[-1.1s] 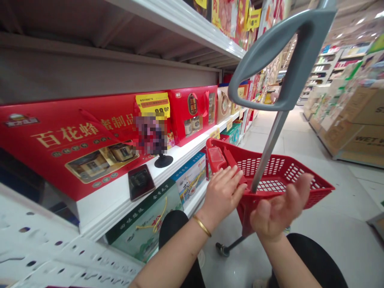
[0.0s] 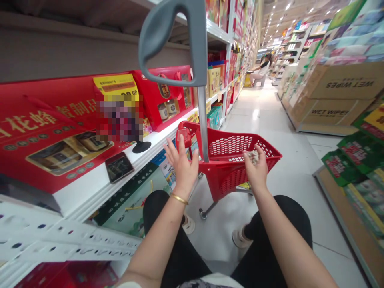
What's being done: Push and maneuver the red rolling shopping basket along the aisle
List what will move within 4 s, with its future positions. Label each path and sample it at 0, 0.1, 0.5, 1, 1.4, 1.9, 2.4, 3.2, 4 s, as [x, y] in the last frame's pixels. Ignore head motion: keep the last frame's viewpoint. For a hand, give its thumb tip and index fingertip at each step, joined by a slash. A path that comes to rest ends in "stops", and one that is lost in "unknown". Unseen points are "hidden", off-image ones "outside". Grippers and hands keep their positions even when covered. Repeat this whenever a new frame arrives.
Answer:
small crumpled cloth: [253, 157] [245, 156] [230, 160] [209, 165] [202, 165] hidden hidden hidden hidden
left hand: [195, 154]/[182, 139] [192, 149]/[185, 134] [185, 148]/[187, 135] [185, 146]/[186, 133] [202, 150]/[197, 134] [204, 152]/[200, 133] [204, 154]/[203, 135] [206, 153]/[207, 135] [227, 171]/[217, 147]
right hand: [243, 156]/[248, 150] [240, 154]/[241, 150] [231, 158]/[229, 160] [205, 161]/[207, 148] [196, 163]/[197, 151] [204, 162]/[203, 152] [206, 162]/[206, 150] [209, 158]/[205, 154] [216, 162]/[213, 164]

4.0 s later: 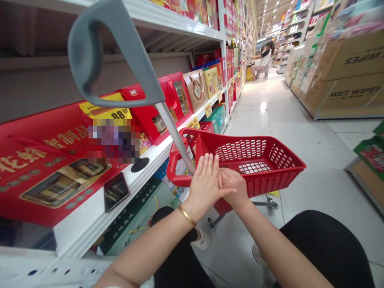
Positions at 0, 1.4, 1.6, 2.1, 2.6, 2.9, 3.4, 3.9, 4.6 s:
red rolling shopping basket: [240, 166] [236, 172] [235, 169] [235, 166] [236, 170] stops
left hand: [233, 184]/[218, 156] [233, 190]/[210, 162] [232, 191]/[207, 161] [230, 194]/[206, 164] [232, 192]/[208, 164] [230, 189]/[211, 164] [230, 189]/[209, 166] stops
right hand: [220, 173]/[217, 174] [217, 173]/[214, 165] [229, 172]/[227, 163] [223, 175]/[220, 167] [230, 174]/[227, 166] [219, 177]/[215, 168] [225, 175]/[221, 166] [229, 176]/[224, 168] [249, 173]/[243, 165]

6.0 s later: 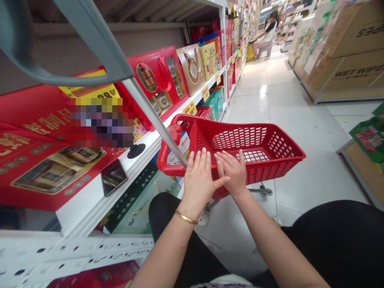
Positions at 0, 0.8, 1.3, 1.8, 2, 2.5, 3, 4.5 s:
left hand: [227, 174]/[210, 152] [231, 175]/[211, 152] [221, 170]/[213, 151] [223, 173]/[214, 151] [223, 177]/[213, 152] [221, 182]/[213, 152] [228, 180]/[212, 153] [232, 177]/[212, 153]
right hand: [221, 162]/[216, 156] [240, 158]/[235, 150] [232, 160]/[230, 149] [236, 157]/[232, 150] [223, 159]/[218, 152] [219, 161]/[213, 154] [223, 161]/[219, 152] [245, 157]/[241, 150]

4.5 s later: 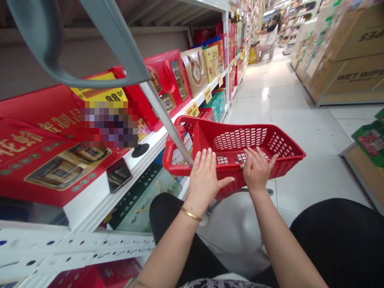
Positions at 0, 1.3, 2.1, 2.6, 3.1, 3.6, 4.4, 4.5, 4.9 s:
right hand: [247, 158]/[242, 151] [223, 167]/[220, 158] [233, 163]/[236, 150] [231, 162]/[228, 152] [224, 164]/[222, 153] [227, 164]/[224, 153] [245, 160]/[242, 150] [235, 161]/[231, 151] [247, 159]/[243, 150]

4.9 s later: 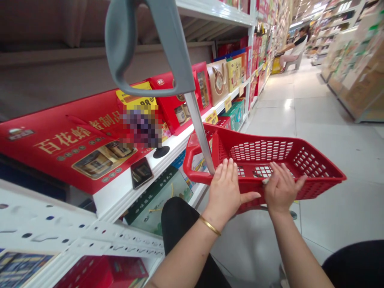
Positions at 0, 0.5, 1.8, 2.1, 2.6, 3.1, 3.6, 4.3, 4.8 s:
left hand: [261, 195]/[235, 163] [258, 193]/[236, 163] [259, 192]/[236, 163] [260, 194]/[236, 164] [255, 192]/[236, 164] [253, 191]/[236, 165] [275, 187]/[254, 160] [276, 191]/[248, 163] [272, 187]/[247, 163]
right hand: [271, 174]/[267, 163] [266, 174]/[263, 162] [260, 174]/[257, 162] [269, 174]/[266, 163] [253, 176]/[251, 165] [249, 177]/[245, 166] [261, 176]/[256, 167] [275, 175]/[271, 167] [267, 178]/[265, 168]

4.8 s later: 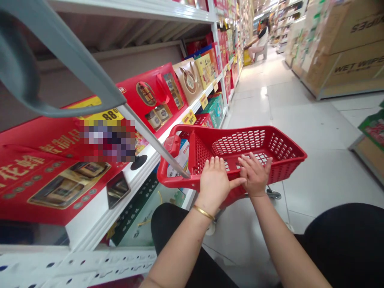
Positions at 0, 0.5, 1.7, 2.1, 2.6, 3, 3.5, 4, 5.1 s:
left hand: [244, 177]/[222, 158] [244, 179]/[224, 157] [245, 179]/[223, 158] [243, 180]/[224, 160] [244, 182]/[228, 160] [243, 180]/[228, 160] [242, 178]/[228, 160] [243, 179]/[228, 159] [256, 187]/[247, 152]
right hand: [242, 168]/[238, 159] [247, 166]/[244, 156] [263, 166]/[264, 154] [246, 169]/[242, 161] [249, 168]/[245, 161] [249, 166]/[245, 160] [250, 167]/[246, 161] [247, 168]/[243, 160] [263, 163]/[264, 152]

